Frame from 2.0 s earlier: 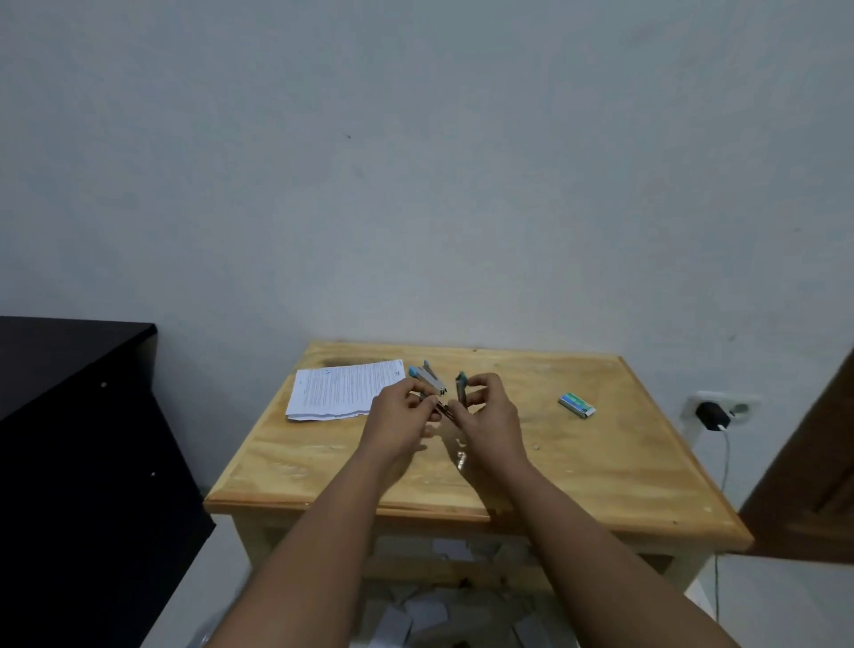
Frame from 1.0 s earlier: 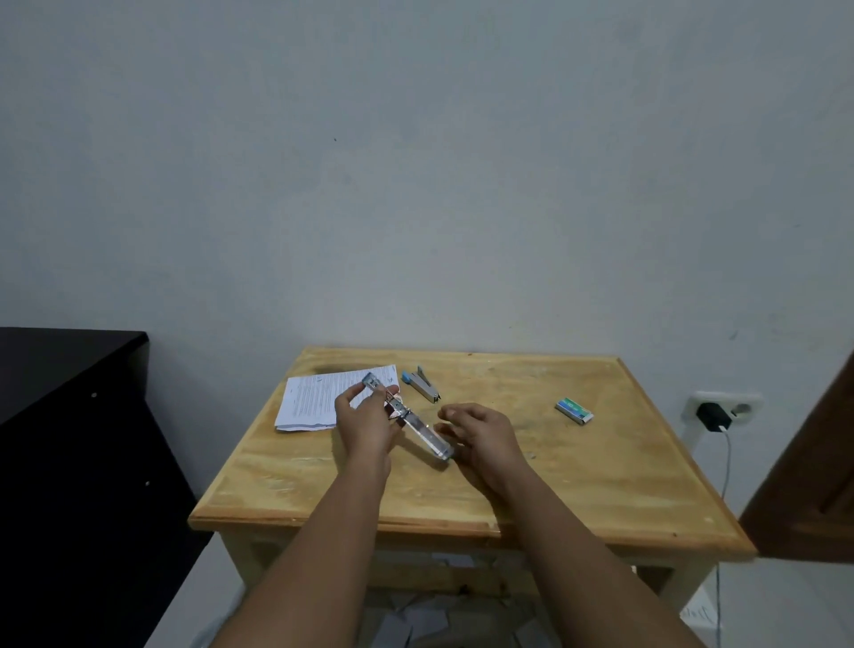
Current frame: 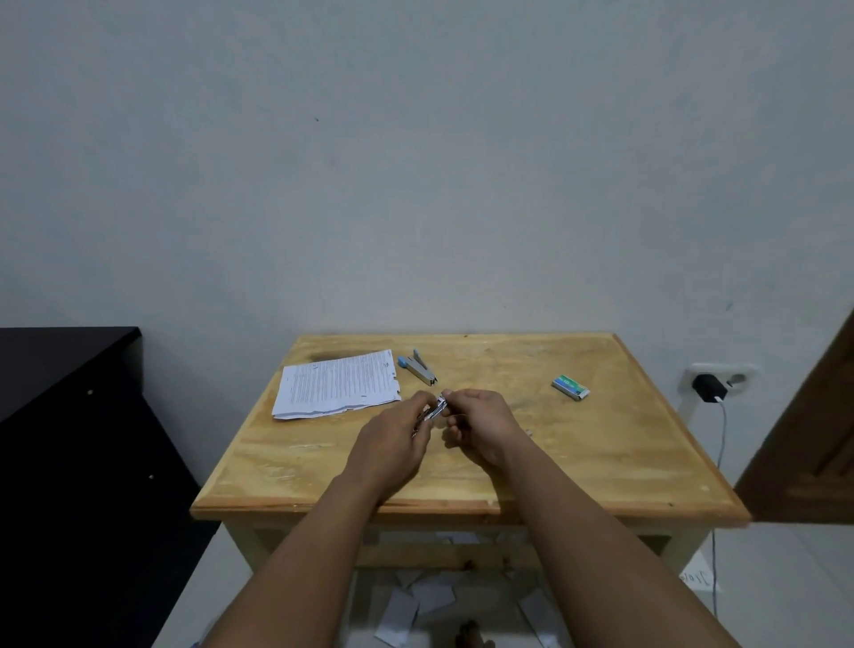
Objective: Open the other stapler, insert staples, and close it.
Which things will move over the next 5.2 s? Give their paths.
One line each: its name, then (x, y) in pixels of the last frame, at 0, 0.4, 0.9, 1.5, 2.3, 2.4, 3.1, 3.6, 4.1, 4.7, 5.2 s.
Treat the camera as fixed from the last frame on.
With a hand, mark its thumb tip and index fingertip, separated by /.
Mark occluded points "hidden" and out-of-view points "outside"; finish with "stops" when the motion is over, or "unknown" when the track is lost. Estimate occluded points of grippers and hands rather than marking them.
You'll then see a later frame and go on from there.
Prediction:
green metal stapler: (435, 409) (438, 404) (439, 404) (439, 406) (432, 409) (432, 409) (427, 423) (426, 424) (427, 419) (445, 416) (448, 417)
left hand: (432, 420)/(437, 405) (435, 412)/(424, 419) (436, 415)/(442, 391) (439, 414)/(434, 413) (411, 420)/(415, 423) (411, 421)/(414, 423) (419, 428)/(414, 427) (416, 428)/(412, 426) (413, 425)/(413, 422) (435, 405)/(441, 415) (451, 408)/(459, 423)
right hand: (443, 396)/(438, 410) (443, 393)/(435, 407) (448, 391)/(438, 404) (445, 394)/(437, 407) (453, 389)/(444, 400) (451, 386)/(441, 399) (440, 411)/(440, 396) (439, 411)/(439, 397) (443, 400)/(437, 398) (495, 378)/(441, 369) (482, 370)/(461, 373)

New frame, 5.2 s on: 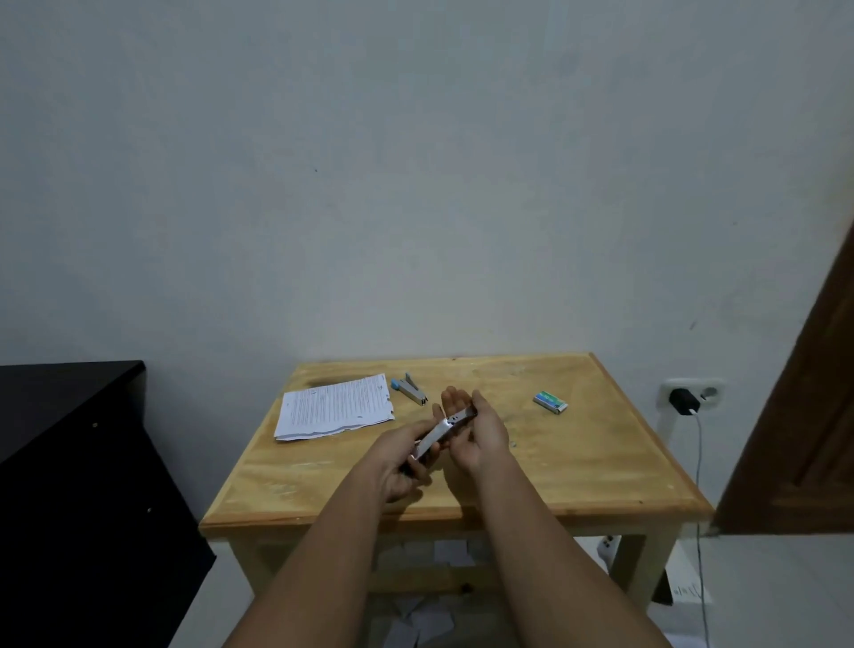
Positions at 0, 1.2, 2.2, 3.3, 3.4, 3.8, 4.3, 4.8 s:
green metal stapler: (439, 433) (467, 411) (466, 406) (482, 390) (485, 388) (480, 409) (472, 441) (472, 441)
small blue-green staple box: (550, 402) (550, 402) (544, 398) (546, 410) (544, 410) (523, 410) (475, 383) (456, 394)
left hand: (441, 423)/(449, 437) (460, 419)/(462, 409) (456, 435)/(461, 416) (481, 413)/(480, 403) (482, 411)/(486, 393) (491, 397)/(489, 384) (467, 383)/(459, 380) (458, 397)/(451, 394)
right hand: (469, 388)/(450, 391) (508, 375)/(464, 378) (546, 382)/(536, 384) (553, 421)/(551, 410) (553, 422)/(552, 411) (529, 422)/(532, 408) (494, 398)/(494, 388) (484, 406)/(479, 398)

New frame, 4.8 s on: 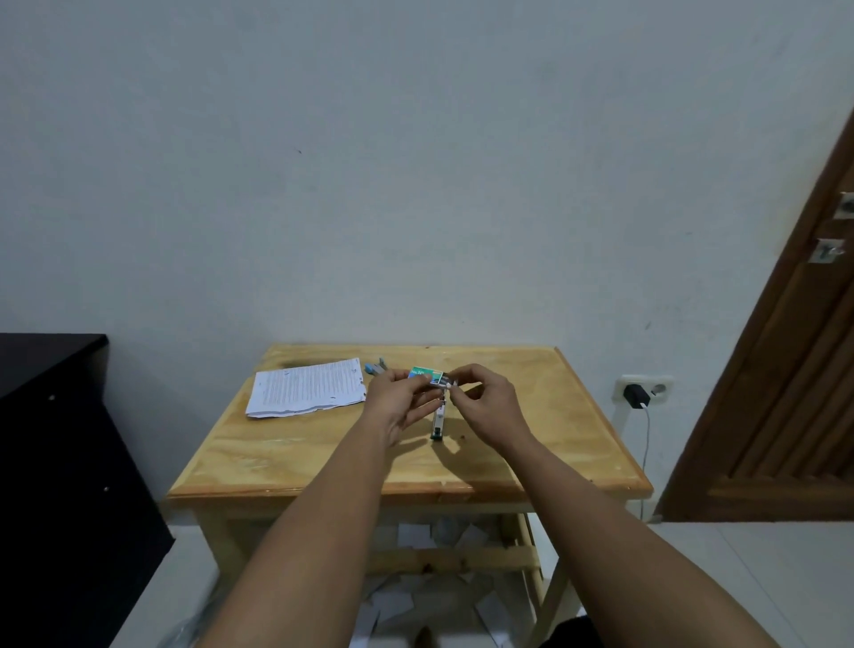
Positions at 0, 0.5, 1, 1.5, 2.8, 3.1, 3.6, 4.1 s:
green metal stapler: (439, 418) (439, 418) (439, 418) (439, 418) (439, 418) (439, 418) (439, 418) (446, 386)
small blue-green staple box: (427, 377) (424, 376) (428, 381) (443, 385) (435, 379) (440, 378) (469, 371) (503, 390)
small strip of staples: hidden hidden (448, 383) (455, 365) hidden hidden hidden (511, 407)
left hand: (429, 379)/(422, 377) (425, 379)/(422, 377) (427, 383)/(426, 384) (435, 388)/(437, 393) (437, 381)/(429, 377) (436, 379)/(432, 373) (424, 377)/(424, 369) (445, 395)/(428, 377)
right hand: (452, 388)/(448, 381) (447, 381)/(450, 375) (452, 382)/(455, 383) (464, 368)/(466, 373) (453, 386)/(451, 382) (450, 385)/(460, 382) (469, 373)/(483, 379) (510, 406)/(527, 407)

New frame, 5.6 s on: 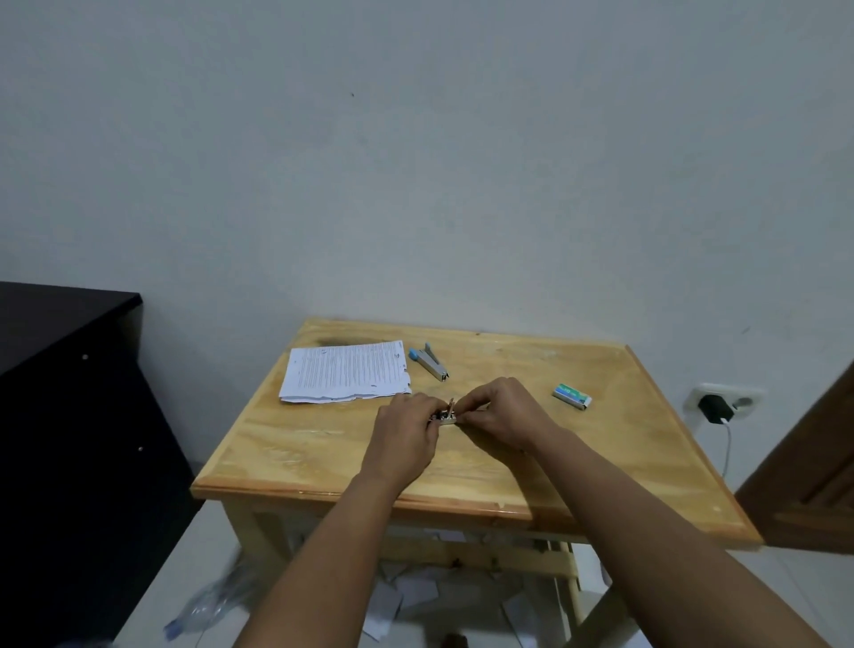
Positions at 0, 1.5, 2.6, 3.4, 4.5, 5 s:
green metal stapler: (444, 418) (463, 418) (464, 416) (454, 417) (460, 414) (452, 412)
small strip of staples: (454, 413) (464, 412) (465, 409) hidden (471, 431) (452, 409)
right hand: (462, 416)/(454, 412) (472, 410)/(463, 407) (468, 409)/(468, 406) (450, 408)/(470, 411) (471, 427)/(470, 422) (456, 406)/(456, 407)

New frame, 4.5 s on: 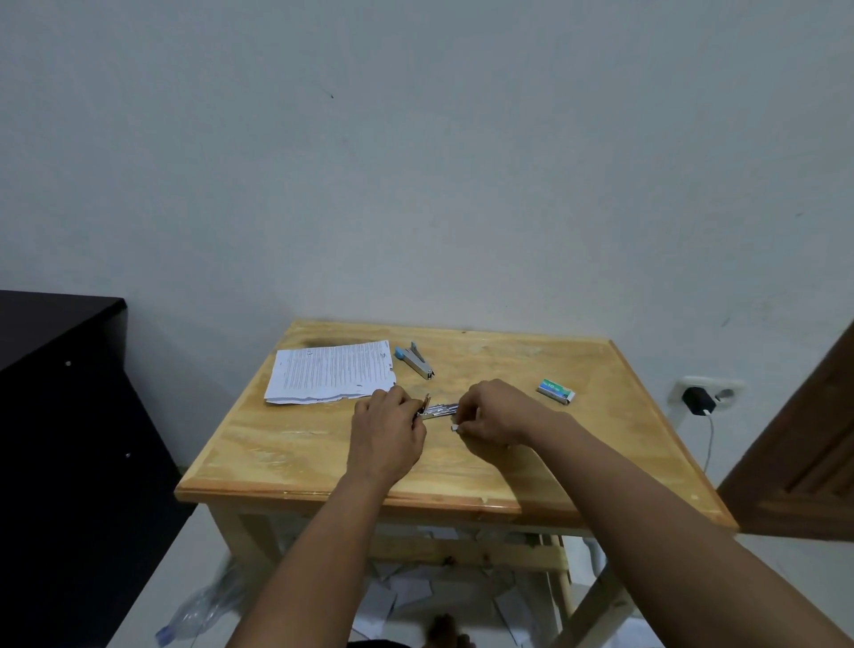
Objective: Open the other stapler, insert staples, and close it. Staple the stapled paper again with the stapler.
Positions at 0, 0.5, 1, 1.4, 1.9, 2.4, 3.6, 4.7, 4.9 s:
green metal stapler: (436, 410) (430, 411) (428, 413) (427, 413) (443, 411) (449, 412) (456, 403) (398, 350) (388, 345)
small strip of staples: (455, 428) (436, 407) hidden hidden hidden hidden hidden hidden hidden
left hand: (418, 417)/(419, 403) (418, 416)/(421, 404) (419, 415)/(422, 402) (418, 416)/(421, 405) (423, 418)/(426, 394) (430, 420)/(440, 403) (451, 412)/(450, 371) (304, 384)/(289, 370) (307, 387)/(294, 377)
right hand: (455, 424)/(454, 419) (440, 403)/(440, 404) (440, 404)/(436, 402) (434, 411)/(429, 406) (474, 407)/(466, 407) (463, 411)/(464, 404) (461, 408)/(461, 403) (397, 362)/(402, 362) (381, 364)/(390, 361)

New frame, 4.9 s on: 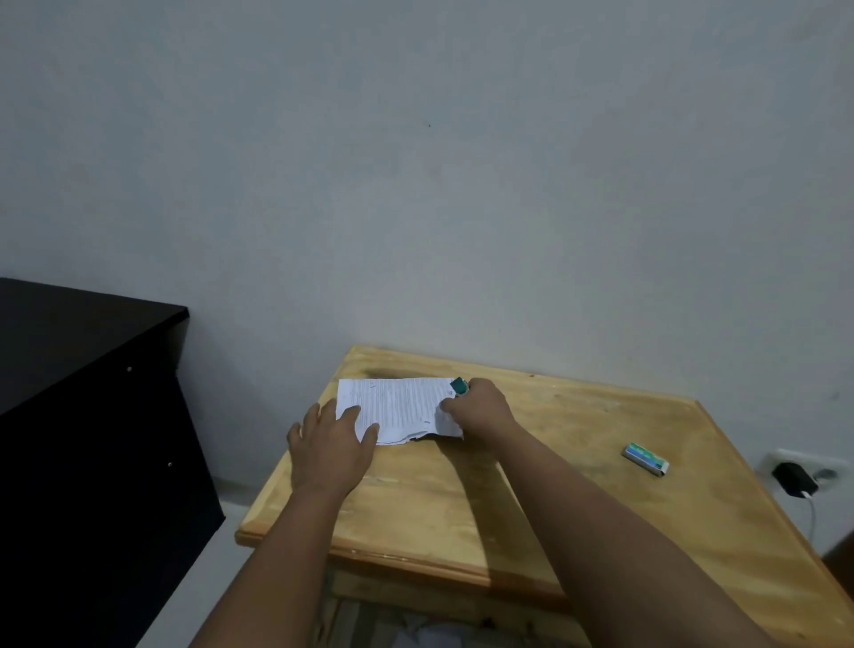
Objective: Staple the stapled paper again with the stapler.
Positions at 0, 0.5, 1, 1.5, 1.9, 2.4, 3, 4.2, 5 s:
green metal stapler: (459, 387) (449, 373) (405, 406) (442, 386) (466, 377) (467, 407) (470, 438) (459, 434) (452, 428)
stapled printed paper: (398, 409) (387, 401) (374, 414) (390, 412) (399, 361) (377, 385) (382, 388) (401, 397) (410, 403)
left hand: (371, 425)/(355, 411) (379, 431)/(361, 415) (344, 397)/(343, 403) (371, 422)/(357, 390) (410, 396)/(415, 399) (402, 406)/(396, 401) (411, 414)/(398, 401) (380, 416)/(374, 393) (390, 418)/(385, 397)
right hand: (451, 407)/(460, 405) (423, 379)/(429, 386) (388, 432)/(396, 407) (414, 406)/(424, 403) (422, 373)/(430, 380) (441, 378)/(433, 411) (435, 414)/(442, 422) (458, 396)/(441, 431) (448, 396)/(442, 429)

